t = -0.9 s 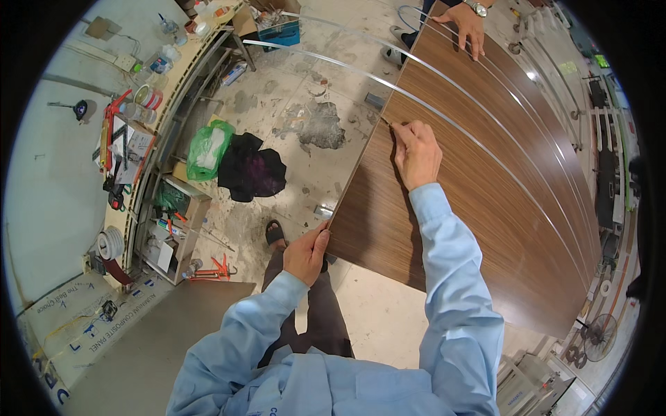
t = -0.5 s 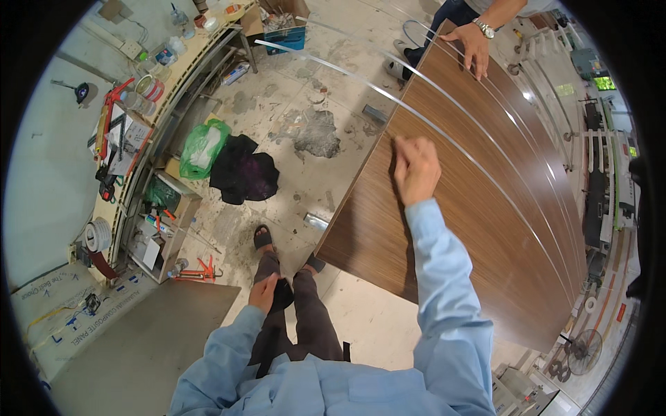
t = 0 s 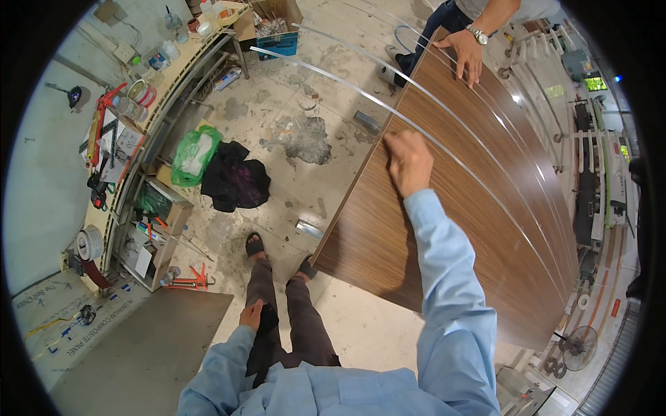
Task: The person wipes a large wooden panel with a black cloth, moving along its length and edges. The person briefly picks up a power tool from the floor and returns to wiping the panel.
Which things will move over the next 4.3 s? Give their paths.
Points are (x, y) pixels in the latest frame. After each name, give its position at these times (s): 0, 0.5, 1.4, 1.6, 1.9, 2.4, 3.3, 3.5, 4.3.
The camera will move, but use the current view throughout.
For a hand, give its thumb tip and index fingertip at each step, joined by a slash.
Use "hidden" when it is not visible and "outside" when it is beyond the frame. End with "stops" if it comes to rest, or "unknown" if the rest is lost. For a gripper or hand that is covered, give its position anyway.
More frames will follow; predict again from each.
small black cloth: (267, 317) (266, 318) (264, 313) (265, 311) (265, 310) (261, 308) (263, 305) (261, 302) (254, 308)
small thin scraper blade: (383, 136) (351, 188) (399, 124) (366, 161) (371, 160) (351, 198) (339, 244) (362, 175) (323, 264)
left hand: (260, 300)/(262, 306) (259, 299)/(257, 307) (257, 295)/(257, 306) (258, 293)/(257, 306) (256, 291)/(256, 297) (252, 289)/(254, 299) (251, 285)/(254, 292) (250, 285)/(253, 292) (246, 291)/(247, 296)
right hand: (398, 148)/(392, 139) (374, 180)/(365, 171) (402, 150)/(399, 140) (388, 150)/(383, 144) (383, 171)/(376, 162) (375, 193)/(366, 183) (364, 233)/(356, 222) (365, 202)/(360, 194) (347, 269)/(337, 261)

